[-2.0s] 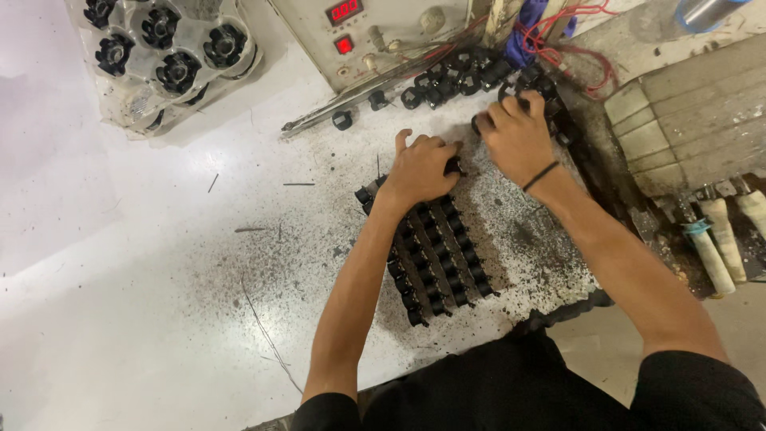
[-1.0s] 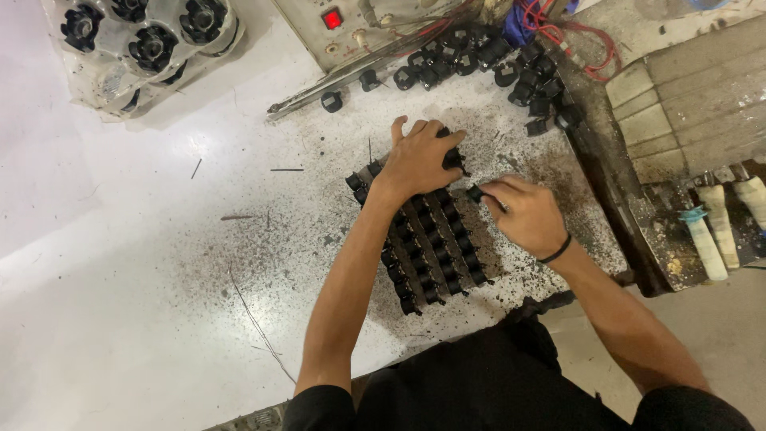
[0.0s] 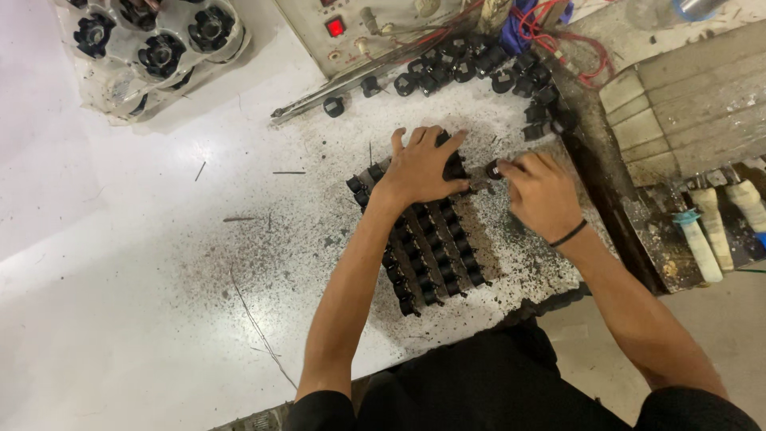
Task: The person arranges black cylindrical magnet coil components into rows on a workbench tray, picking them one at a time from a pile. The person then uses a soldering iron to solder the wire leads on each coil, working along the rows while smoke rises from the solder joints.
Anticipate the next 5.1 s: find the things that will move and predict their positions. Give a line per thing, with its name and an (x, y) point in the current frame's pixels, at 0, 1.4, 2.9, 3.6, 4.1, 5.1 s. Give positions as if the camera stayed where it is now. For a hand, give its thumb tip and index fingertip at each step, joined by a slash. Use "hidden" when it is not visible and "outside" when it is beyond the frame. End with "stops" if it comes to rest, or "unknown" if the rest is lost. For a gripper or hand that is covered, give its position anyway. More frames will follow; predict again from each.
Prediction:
black cylindrical magnet coil: (494, 169) (478, 218) stops
black cylindrical magnet coil: hidden (527, 152) (486, 237) stops
black cylindrical magnet coil: hidden hidden (557, 129) (496, 263) (493, 255) (493, 255)
black cylindrical magnet coil: hidden hidden hidden hidden (551, 101) (498, 277)
left hand: (463, 191)/(462, 133) (470, 193)/(461, 133) (474, 227)/(478, 221) (481, 246)/(481, 241) (482, 244)/(483, 236) (486, 262)/(488, 259)
right hand: (515, 185)/(500, 166) (525, 157)/(529, 143) (545, 152)/(560, 138) (494, 279)/(503, 263) (546, 135)/(543, 109) (514, 296)/(505, 276)

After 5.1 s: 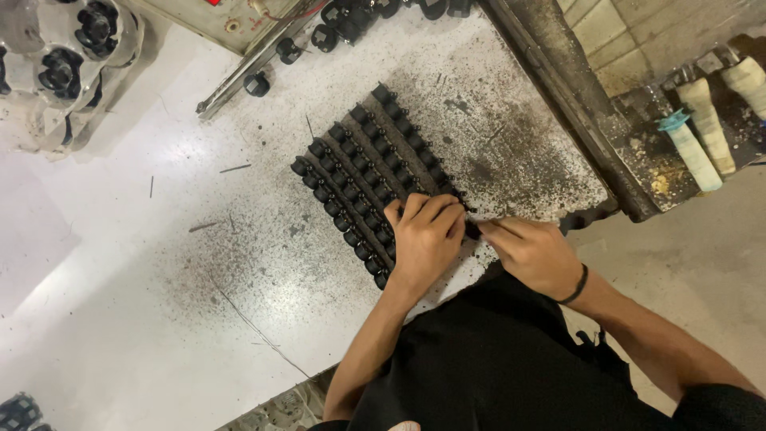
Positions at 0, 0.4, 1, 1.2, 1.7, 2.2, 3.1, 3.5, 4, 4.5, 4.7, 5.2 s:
soldering iron with cream taped handle: (698, 105) (698, 105) (698, 105) (698, 105) (698, 105) (704, 108) (491, 185) (571, 214) (606, 262) (577, 264) (556, 268) (582, 262)
thin solder wire: (259, 332) (259, 332) (272, 335) hidden hidden hidden hidden hidden hidden (423, 305) (423, 305) hidden
left hand: (460, 213)/(460, 210) (440, 217)/(436, 207) (214, 284)/(206, 283) (207, 272)/(207, 269) (401, 271)/(416, 274) (535, 299)/(546, 289) (517, 205)/(529, 197) (471, 247)/(485, 232) (478, 249)/(483, 226) (493, 246)/(493, 232) (495, 251)/(493, 235) (489, 243)/(484, 228)
right hand: (498, 241)/(484, 223) (492, 229)/(496, 209) (534, 194)/(536, 180) (524, 197)/(526, 186) (690, 139)/(701, 126) (696, 128)/(722, 117) (533, 268)/(536, 253) (616, 224)/(583, 198) (621, 262)/(616, 247) (585, 262)/(593, 245) (569, 275)/(573, 250) (596, 267)/(599, 243)

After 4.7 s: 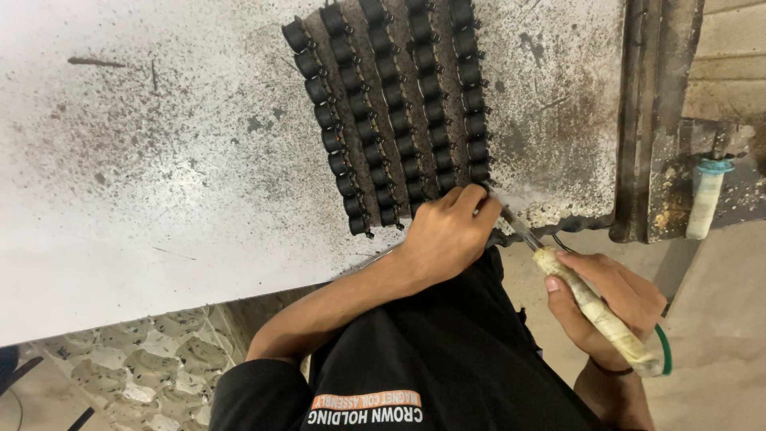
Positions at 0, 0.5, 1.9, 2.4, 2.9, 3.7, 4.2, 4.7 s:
soldering iron with cream taped handle: (563, 275) (580, 273) (577, 250) (591, 265) (581, 274) (593, 240) (584, 230) (606, 221)
thin solder wire: (381, 254) hidden (365, 256) (372, 256) (379, 257) hidden hidden hidden
left hand: (480, 224)/(488, 209) (484, 217)/(489, 201) (474, 205)/(485, 187) (458, 223)/(477, 194) (472, 227)/(485, 208) (461, 177)/(475, 155) (470, 188)/(480, 169) (457, 198)/(479, 169)
right hand: (550, 275)/(565, 253) (572, 273)/(585, 252) (571, 246)/(581, 232) (600, 274)/(609, 253) (581, 276)/(581, 260) (604, 246)/(606, 230) (588, 232)/(593, 221) (612, 219)/(616, 207)

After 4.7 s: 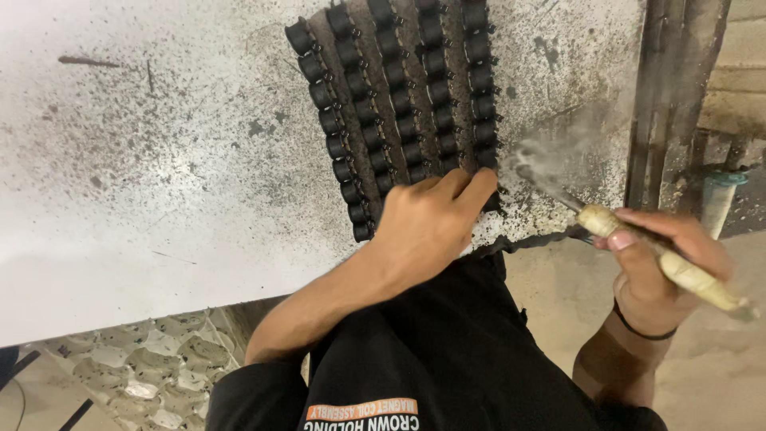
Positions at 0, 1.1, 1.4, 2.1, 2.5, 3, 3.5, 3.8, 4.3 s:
soldering iron with cream taped handle: (616, 231) (620, 201) (607, 190) (620, 182) (612, 162) (597, 156) (596, 143) (626, 130) (620, 112)
thin solder wire: hidden hidden hidden hidden (364, 255) (369, 254) (382, 247) (330, 296) (373, 255)
left hand: (464, 204)/(488, 175) (454, 178)/(486, 147) (464, 137)/(487, 106) (461, 151)/(485, 132) (461, 102)/(483, 81) (468, 104)/(479, 91) (488, 103)/(497, 79) (472, 48)/(497, 24) (473, 73)/(484, 61)
right hand: (622, 228)/(626, 215) (626, 199)/(626, 193) (620, 192)/(618, 183) (617, 176)/(622, 167) (621, 161)/(623, 152) (588, 150)/(606, 140) (584, 139)/(602, 125) (638, 123)/(636, 116) (622, 108)/(635, 97)

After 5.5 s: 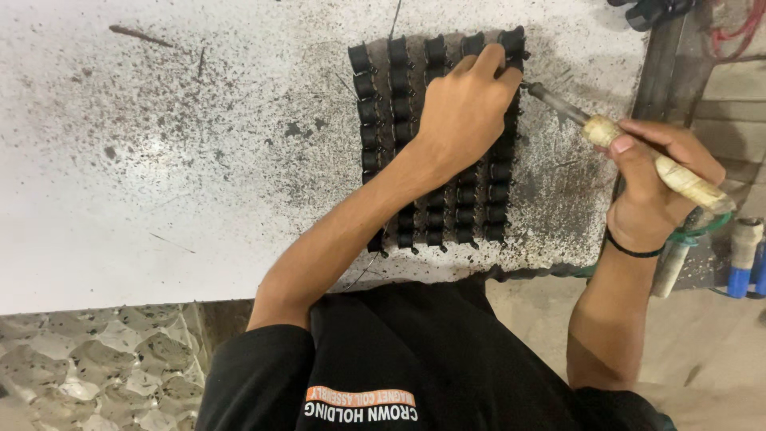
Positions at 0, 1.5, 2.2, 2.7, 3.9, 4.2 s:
soldering iron with cream taped handle: (619, 142) (623, 104) (635, 95) (624, 95) stops
thin solder wire: (376, 255) (372, 241) (381, 228) (387, 212) (387, 207) (389, 206)
left hand: (491, 93)/(503, 80) (498, 57)/(514, 41) (530, 5)/outside (508, 32)/(509, 24) stops
right hand: (621, 138)/(629, 128) (622, 98)/(627, 84) (642, 88)/(656, 79) (617, 96)/(627, 81) (628, 99)/(632, 88) (627, 100)/(633, 85)

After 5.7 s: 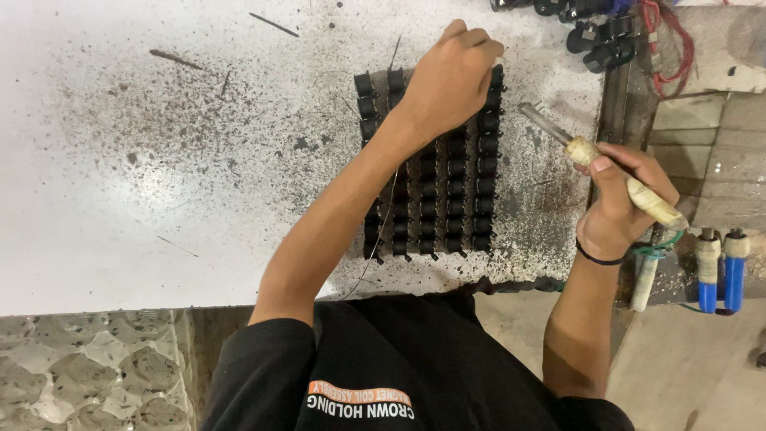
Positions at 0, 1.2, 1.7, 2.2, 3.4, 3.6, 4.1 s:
soldering iron with cream taped handle: (595, 162) (553, 124) (553, 163) (545, 157) (538, 185) (532, 183) (545, 214)
thin solder wire: (390, 204) (380, 233) (367, 252) hidden hidden hidden hidden
left hand: (481, 64)/(493, 54) (454, 94)/(469, 70) (436, 130)/(449, 116) (457, 137)/(464, 118) (450, 155)/(460, 143) (455, 153)/(466, 135) (437, 175)/(452, 158)
right hand: (603, 158)/(606, 147) (550, 127)/(552, 114) (555, 160)/(559, 153) (542, 152)/(548, 146) (535, 181)/(543, 173) (528, 181)/(539, 173) (549, 214)/(555, 209)

